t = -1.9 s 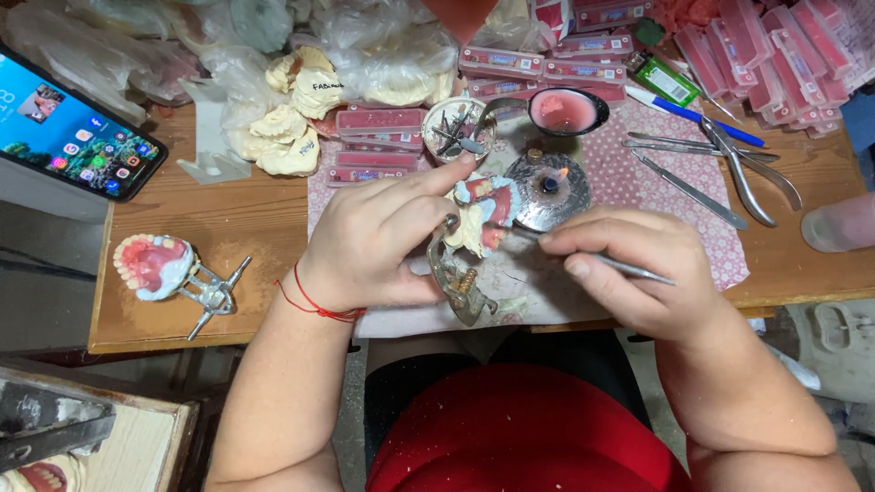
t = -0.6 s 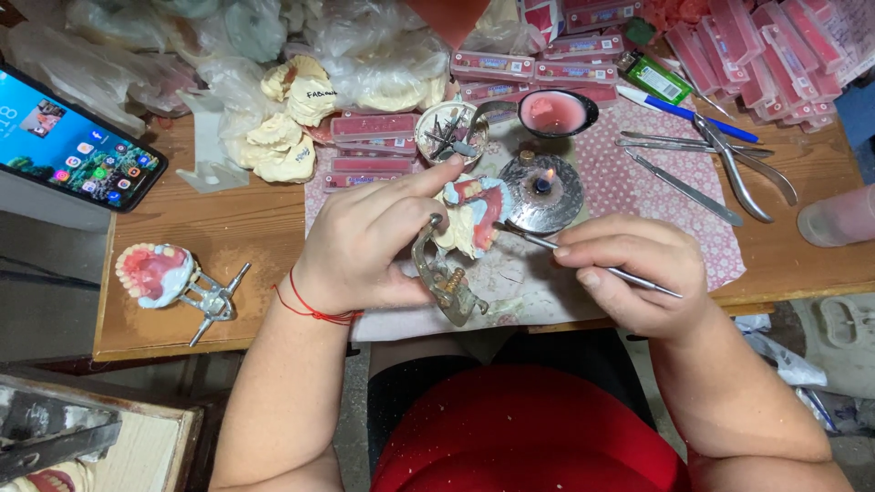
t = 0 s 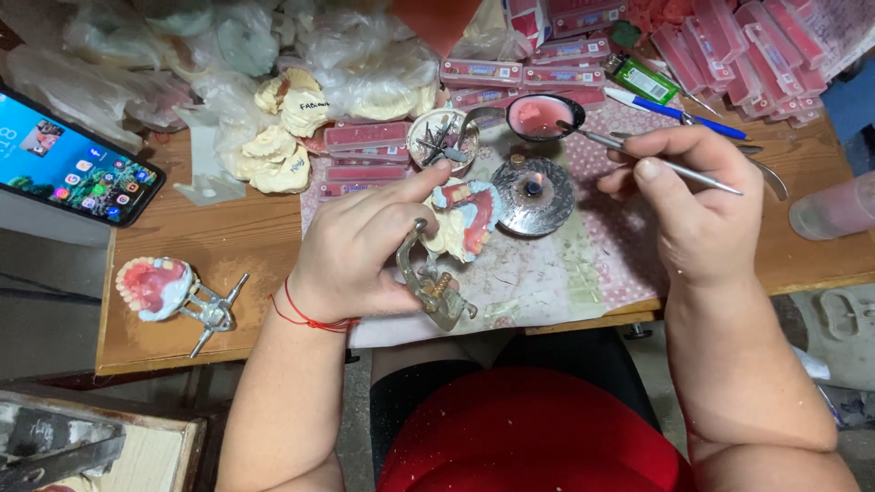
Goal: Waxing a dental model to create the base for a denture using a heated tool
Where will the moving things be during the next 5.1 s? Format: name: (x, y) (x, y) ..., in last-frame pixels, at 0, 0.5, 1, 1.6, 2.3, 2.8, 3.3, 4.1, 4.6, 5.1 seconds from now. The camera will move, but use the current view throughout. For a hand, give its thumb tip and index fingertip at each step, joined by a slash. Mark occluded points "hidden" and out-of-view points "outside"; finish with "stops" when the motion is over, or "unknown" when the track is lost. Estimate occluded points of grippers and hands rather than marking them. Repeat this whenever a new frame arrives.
metal articulator with waxed dental model: (448, 250) (442, 247) (443, 250) (439, 247) (442, 243) (440, 241) (440, 239) (424, 234) (433, 228) (468, 189)
metal wax spatula: (651, 159) (618, 242) (573, 267) (566, 274) (657, 162) (626, 197) (621, 202) (592, 277) (650, 205) (628, 163)
round metal alcohol burner: (532, 197) (532, 197) (532, 197) (532, 197) (532, 197) (532, 197) (532, 197) (535, 182) (536, 174) (536, 174)
left hand: (459, 273)/(428, 231) (449, 292)/(412, 241) (454, 285)/(412, 245) (451, 281)/(410, 243) (455, 278)/(415, 238) (451, 264)/(426, 223) (447, 258)/(437, 208) (437, 262)/(401, 208) (452, 262)/(409, 215) (472, 212)/(452, 154)
right hand: (640, 160)/(633, 148) (629, 248)/(613, 238) (585, 277)/(565, 264) (577, 287)/(559, 279) (651, 165)/(641, 152) (621, 198)/(612, 183) (629, 193)/(615, 196) (585, 265)/(568, 291) (635, 192)/(608, 210) (642, 150)/(614, 154)

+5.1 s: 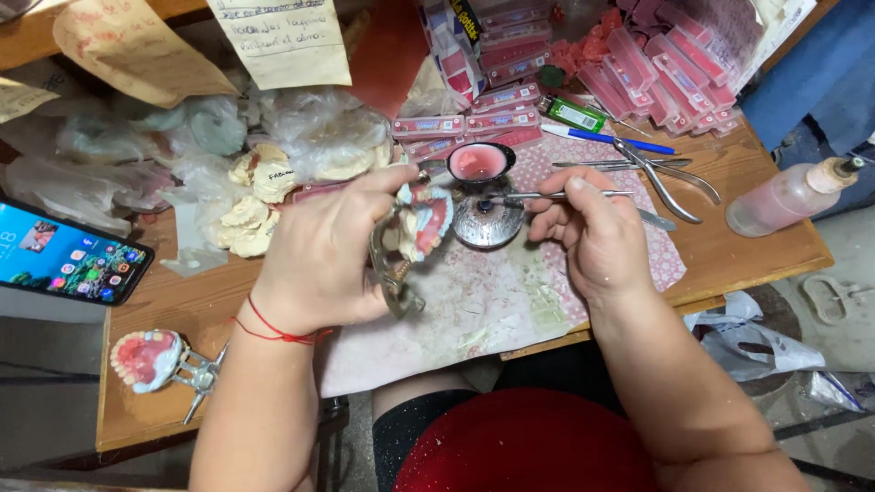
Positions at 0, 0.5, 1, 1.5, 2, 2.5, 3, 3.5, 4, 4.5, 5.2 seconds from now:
metal articulator with waxed dental model: (407, 243) (403, 257) (396, 264) (384, 266) (404, 272) (404, 274) (407, 272) (407, 272) (409, 273) (416, 267) (425, 278)
metal wax spatula: (561, 195) (555, 194) (555, 198) (556, 199) (570, 170) (565, 177) (563, 176) (560, 175) (562, 187) (553, 194) (517, 238)
left hand: (414, 262)/(388, 216) (403, 285)/(390, 224) (408, 289)/(392, 216) (388, 295)/(388, 213) (424, 316)/(400, 217) (425, 312)/(396, 220) (424, 311)/(398, 220) (419, 312)/(394, 223) (406, 327)/(403, 228) (404, 324)/(414, 229) (429, 319)/(431, 236)
right hand: (569, 183)/(548, 188) (569, 183)/(550, 187) (566, 184)/(547, 194) (566, 185)/(548, 193) (579, 157)/(568, 161) (573, 170)/(561, 168) (572, 166)/(559, 167) (574, 166)/(556, 165) (576, 177)/(557, 181) (569, 181)/(551, 188) (517, 228)/(505, 235)

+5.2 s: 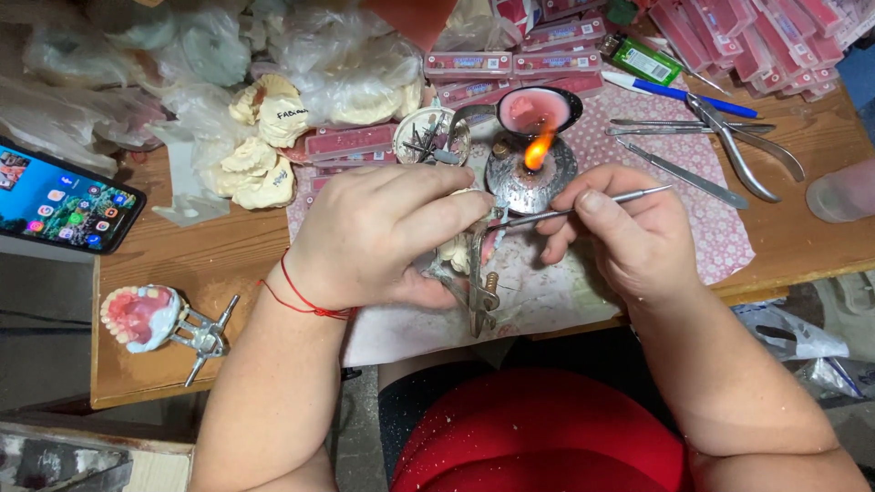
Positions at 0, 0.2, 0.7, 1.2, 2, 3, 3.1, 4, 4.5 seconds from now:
metal wax spatula: (577, 209) (578, 211) (587, 211) (603, 219) (585, 229) (589, 255) (591, 247) (574, 256) (572, 254)
left hand: (475, 303)/(481, 201) (465, 310)/(483, 202) (449, 318)/(469, 227) (450, 319)/(468, 224) (453, 320)/(470, 226) (447, 315)/(458, 209) (450, 312)/(457, 205) (447, 312)/(471, 194) (445, 307)/(469, 188)
right hand: (581, 198)/(560, 204) (585, 201)/(563, 208) (564, 206)/(551, 217) (582, 214)/(562, 217) (559, 228)/(545, 228) (587, 258)/(560, 251) (592, 251)/(564, 242) (565, 258)/(549, 248) (566, 259)/(547, 252)

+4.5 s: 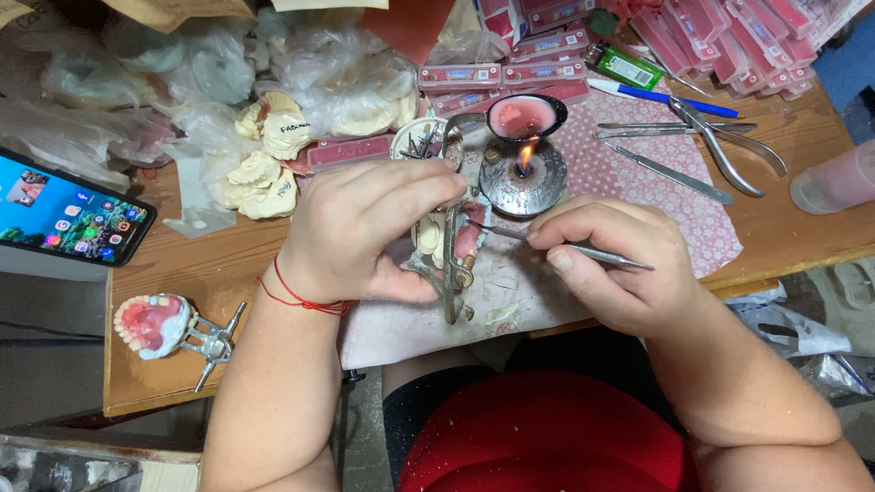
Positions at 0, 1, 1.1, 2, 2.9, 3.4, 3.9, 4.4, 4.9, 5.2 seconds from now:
metal articulator with waxed dental model: (453, 243) (433, 214) (432, 212) (432, 213) (438, 220) (438, 214) (440, 211) (427, 211) stops
metal wax spatula: (561, 246) (625, 138) (621, 138) (610, 156) (554, 234) (539, 265) (532, 274) (621, 174) stops
left hand: (440, 297)/(460, 186) (443, 263)/(431, 147) (442, 262)/(432, 149) (423, 289)/(428, 161) (431, 294)/(441, 170) (430, 274)/(440, 164) (427, 259)/(439, 160) (395, 216)/(433, 179) (438, 178)/(436, 166) (444, 170)/(452, 176)
right hand: (554, 250)/(537, 245) (639, 125)/(616, 126) (633, 125)/(610, 128) (634, 145)/(609, 147) (548, 232)/(529, 236) (527, 275)/(514, 264) (520, 283)/(508, 274) (630, 159)/(614, 167) (604, 171)/(583, 163) (605, 173)/(588, 167)

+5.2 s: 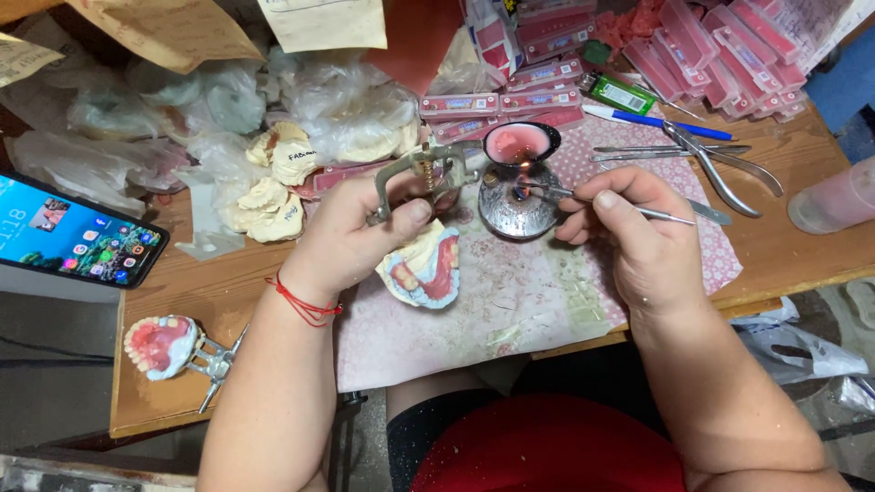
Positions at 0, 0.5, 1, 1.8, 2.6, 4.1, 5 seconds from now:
metal articulator with waxed dental model: (420, 232) (416, 229) (423, 241) (424, 255) (424, 255) (430, 258) (430, 260)
metal wax spatula: (608, 202) (608, 204) (594, 201) (603, 230) (596, 233) (601, 237) (602, 239)
round metal alcohol burner: (520, 202) (520, 202) (519, 207) (518, 225) stops
left hand: (439, 197)/(447, 202) (414, 191)/(426, 213) (435, 195)/(426, 222) (435, 218)/(430, 232) (433, 221)/(401, 245) (437, 227)/(424, 252) (440, 228)/(439, 249)
right hand: (597, 197)/(581, 191) (597, 201)/(584, 192) (588, 198)/(569, 193) (599, 227)/(583, 215) (598, 233)/(578, 225) stops

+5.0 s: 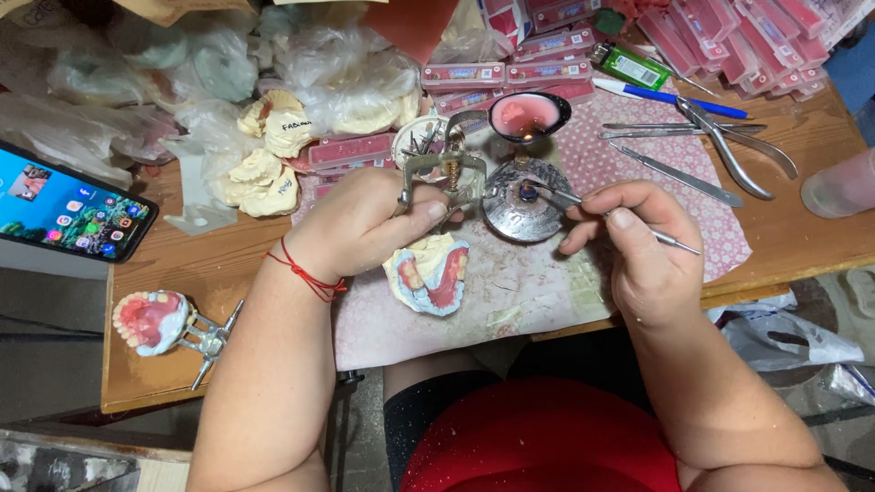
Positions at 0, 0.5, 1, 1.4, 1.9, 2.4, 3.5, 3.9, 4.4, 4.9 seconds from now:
metal wax spatula: (612, 219) (613, 252) (538, 300) (535, 297) (537, 287) (539, 291) (541, 299) (551, 292) (563, 292) (561, 291)
left hand: (445, 203)/(442, 226) (445, 208)/(430, 234) (440, 211)/(406, 234) (442, 209)/(406, 234) (444, 211)/(408, 235) (446, 213)/(407, 237) (441, 213)/(402, 234) (448, 215)/(412, 244) (455, 217)/(423, 248) (454, 214)/(411, 249)
right hand: (611, 216)/(591, 207) (605, 255)/(576, 237) (538, 316)/(508, 305) (539, 311)/(506, 305) (536, 299)/(511, 293) (538, 304)/(516, 294) (536, 314)/(509, 305) (548, 305)/(521, 297) (564, 308)/(538, 298) (563, 310)/(534, 296)

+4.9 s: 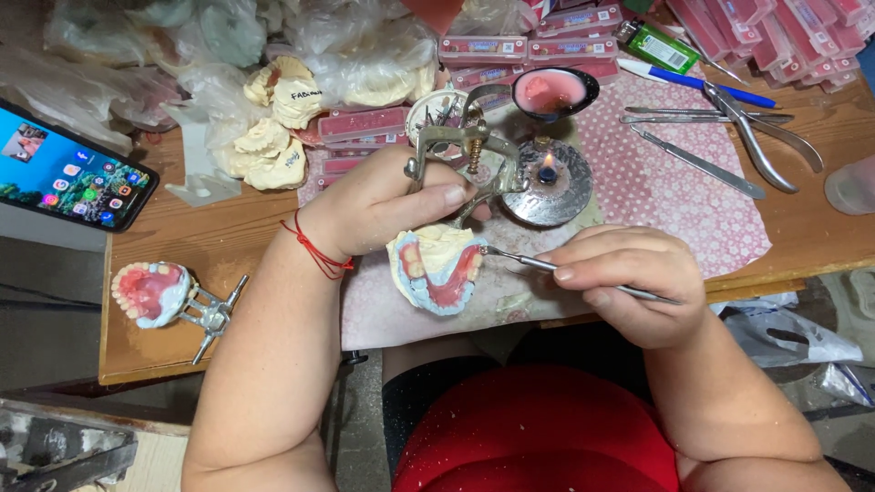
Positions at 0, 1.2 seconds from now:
metal wax spatula: (582, 276) (633, 203)
left hand: (479, 189)/(429, 226) (456, 183)/(463, 209)
right hand: (584, 295)/(554, 280) (626, 197)/(615, 190)

